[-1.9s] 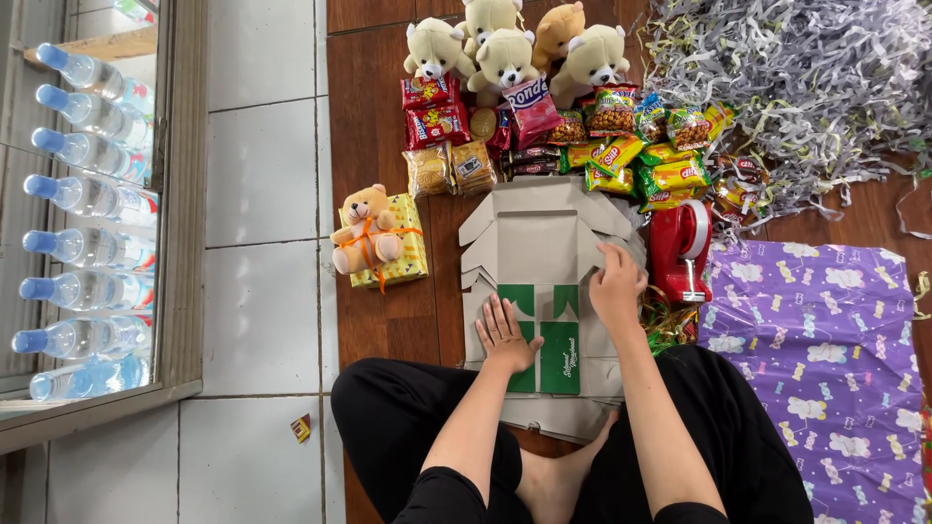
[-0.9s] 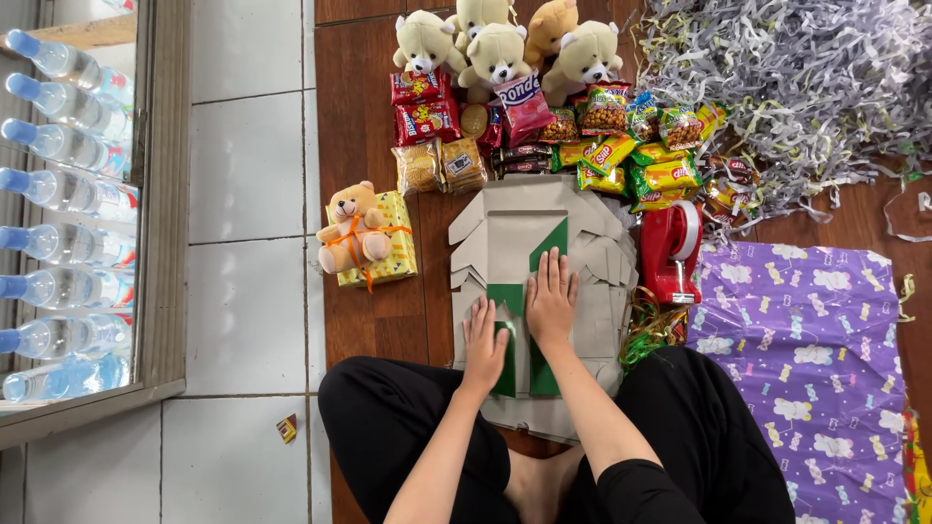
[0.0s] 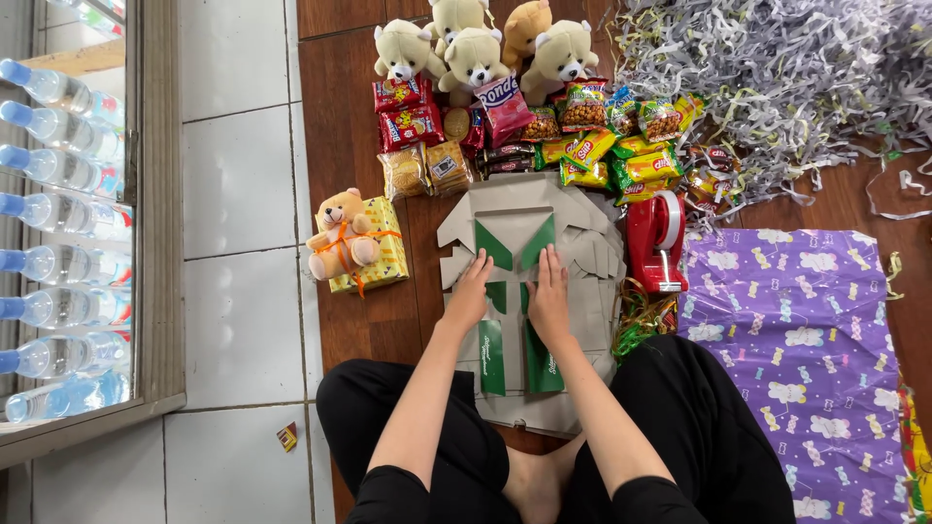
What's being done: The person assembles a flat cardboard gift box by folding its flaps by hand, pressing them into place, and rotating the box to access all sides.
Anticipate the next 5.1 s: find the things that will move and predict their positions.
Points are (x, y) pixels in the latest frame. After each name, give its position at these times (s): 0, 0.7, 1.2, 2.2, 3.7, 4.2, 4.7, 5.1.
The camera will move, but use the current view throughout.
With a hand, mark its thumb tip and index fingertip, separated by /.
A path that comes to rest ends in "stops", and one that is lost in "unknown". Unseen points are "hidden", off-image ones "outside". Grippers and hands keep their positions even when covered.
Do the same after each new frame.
green and grey cardboard gift box: (514, 311) (514, 290) (519, 304) (525, 312) stops
left hand: (483, 291)/(491, 260) (489, 268)/(480, 235) (491, 261)/(479, 260) (521, 301)/(503, 272) (520, 305)/(503, 275) (520, 305)/(503, 276) (520, 305)/(503, 276) (521, 307)/(518, 275)
right hand: (528, 279)/(544, 250) (545, 272)/(562, 239) (552, 254)/(553, 256) (522, 295)/(532, 266) stops

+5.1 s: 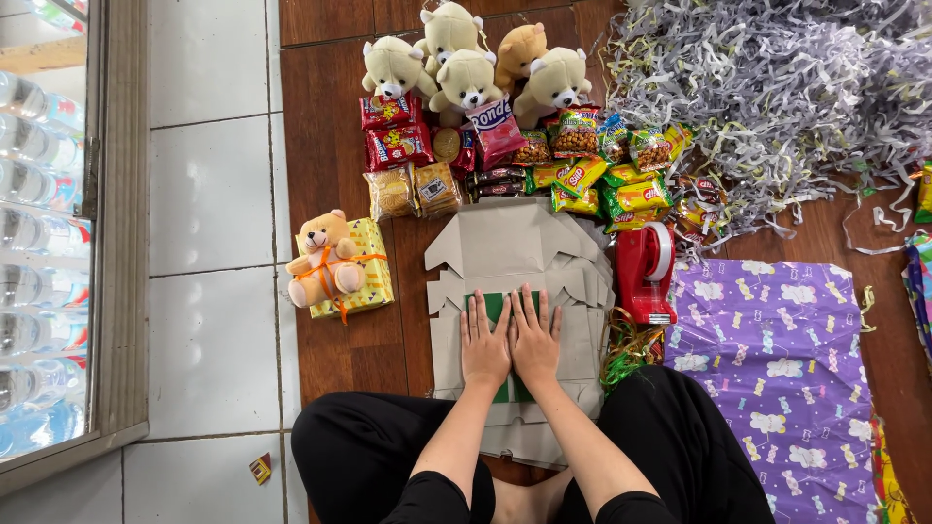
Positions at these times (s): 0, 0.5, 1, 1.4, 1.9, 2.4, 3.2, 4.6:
green and grey cardboard gift box: (510, 341) (509, 342) (509, 340) (509, 340) (508, 339) (508, 340) (508, 340) (504, 360)
left hand: (507, 331)/(505, 298) (504, 329)/(498, 298) (505, 329)/(495, 297) (506, 328)/(495, 296) (506, 328)/(495, 296) (506, 328)/(495, 296) (506, 329)/(495, 297) (470, 421)/(459, 385)
right hand: (513, 319)/(514, 291) (513, 321)/(507, 294) (512, 321)/(505, 294) (512, 321)/(507, 295) (511, 322)/(507, 294) (512, 322)/(506, 294) (512, 322)/(507, 294) (552, 384)/(550, 366)

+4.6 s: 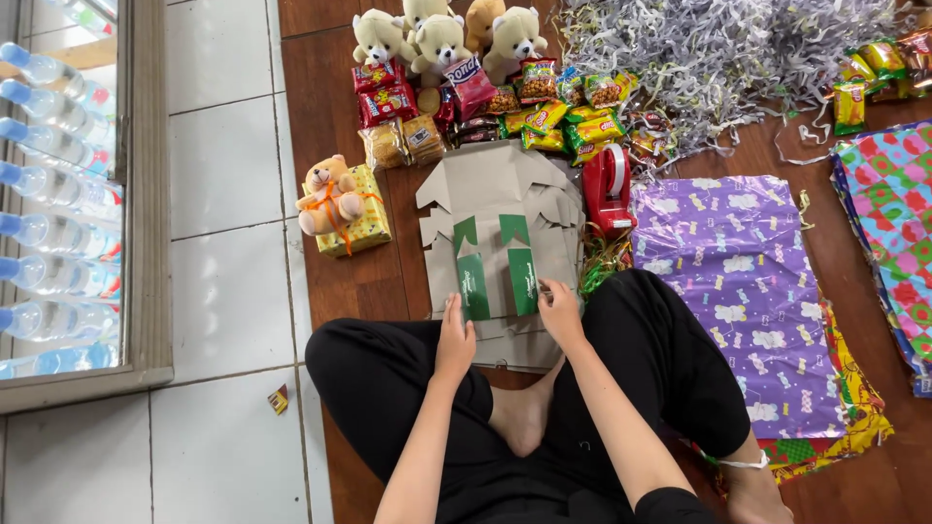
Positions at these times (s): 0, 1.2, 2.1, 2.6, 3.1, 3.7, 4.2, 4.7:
left hand: (469, 324)/(458, 294) (476, 338)/(478, 304) (501, 330)/(516, 313) (514, 327)/(508, 315) (507, 331)/(492, 305) stops
right hand: (541, 295)/(538, 282) (533, 306)/(532, 283) (525, 327)/(523, 295) (523, 320)/(529, 278) (520, 324)/(523, 269) (522, 316)/(522, 273) (529, 334)/(521, 307) (520, 345)/(521, 319)

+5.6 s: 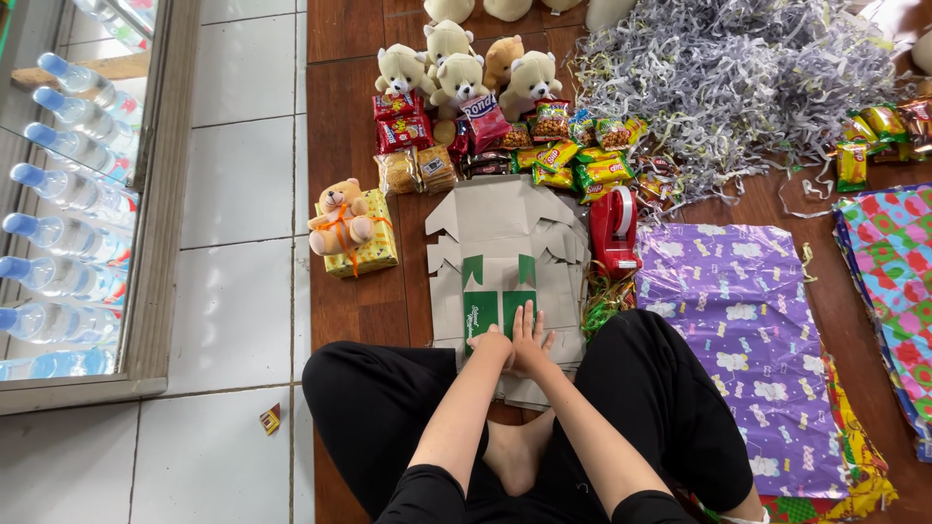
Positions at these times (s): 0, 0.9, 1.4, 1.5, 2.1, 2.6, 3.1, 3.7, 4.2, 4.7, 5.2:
left hand: (503, 369)/(500, 344) (471, 379)/(481, 337) (474, 339)/(477, 301) (474, 333)/(477, 294) (482, 342)/(480, 309) (478, 369)/(479, 337) (500, 353)/(484, 337) (496, 353)/(510, 321) stops
right hand: (501, 369)/(519, 308) (489, 345)/(521, 310) (492, 344)/(523, 310) (492, 343)/(523, 309) (491, 339)/(525, 306) (490, 338)/(523, 305) (492, 344)/(520, 308) (509, 353)/(522, 314) (533, 298)/(525, 262) (524, 314)/(517, 279) (515, 322)/(513, 284)

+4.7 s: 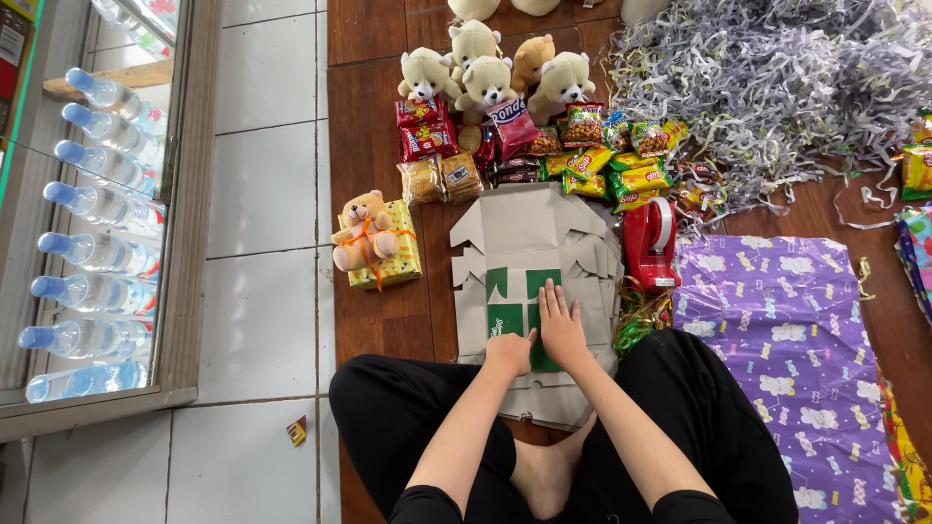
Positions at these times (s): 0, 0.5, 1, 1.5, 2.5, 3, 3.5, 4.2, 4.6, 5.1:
green and grey cardboard gift box: (524, 319) (525, 317) (526, 316) (525, 317) (523, 316) (520, 315) (521, 317) (524, 324) (523, 323) (526, 291)
left hand: (520, 361)/(533, 338) (521, 360)/(532, 335) (523, 361)/(536, 334) (516, 362)/(533, 337) (480, 319)/(480, 268) (491, 309)/(495, 281) (498, 350)/(498, 308) (492, 376)/(492, 345) (489, 380)/(486, 348) (496, 361)/(489, 325)
right hand: (548, 325)/(541, 289) (538, 333)/(537, 294) (540, 377)/(540, 319) (500, 373)/(538, 315) (491, 371)/(533, 316) (492, 369)/(533, 315) (503, 369)/(535, 314) (556, 344)/(556, 325) (559, 356)/(572, 332) (569, 336)/(578, 306)

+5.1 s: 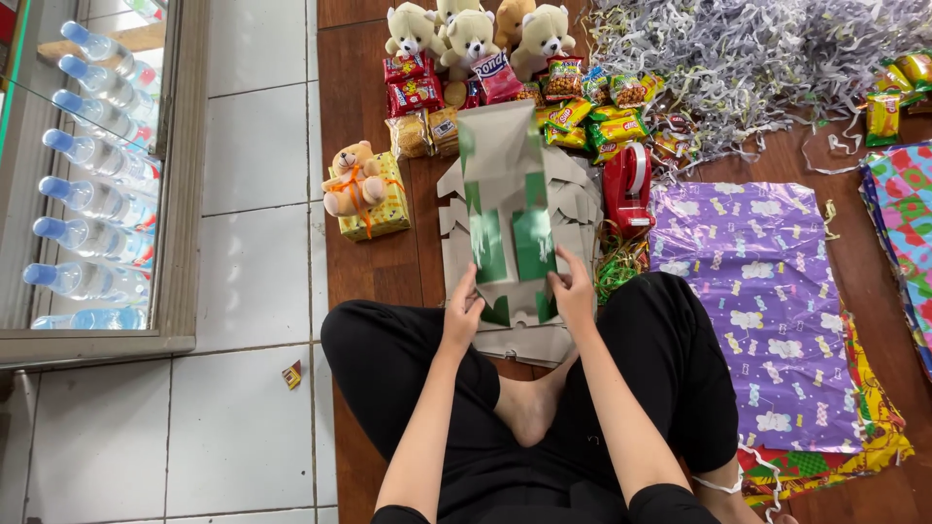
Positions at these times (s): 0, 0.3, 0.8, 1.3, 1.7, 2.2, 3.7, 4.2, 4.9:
green and grey cardboard gift box: (508, 233) (509, 257) (513, 254) (508, 255) (508, 256) (511, 258) (517, 256) stops
left hand: (480, 300)/(474, 266) (486, 315)/(482, 291) (497, 307)/(488, 286) (489, 294)/(483, 294) (475, 295)/(473, 291) (470, 299)/(469, 291) (492, 306)/(492, 303) (492, 310)/(492, 306) (494, 302)/(485, 291)
right hand: (549, 275)/(557, 246) (555, 289)/(554, 272) (500, 315)/(512, 279) (494, 342)/(505, 285) (499, 347)/(508, 279) (492, 328)/(497, 298) (498, 310)/(501, 310) (495, 301)/(497, 301) (564, 281)/(552, 273)

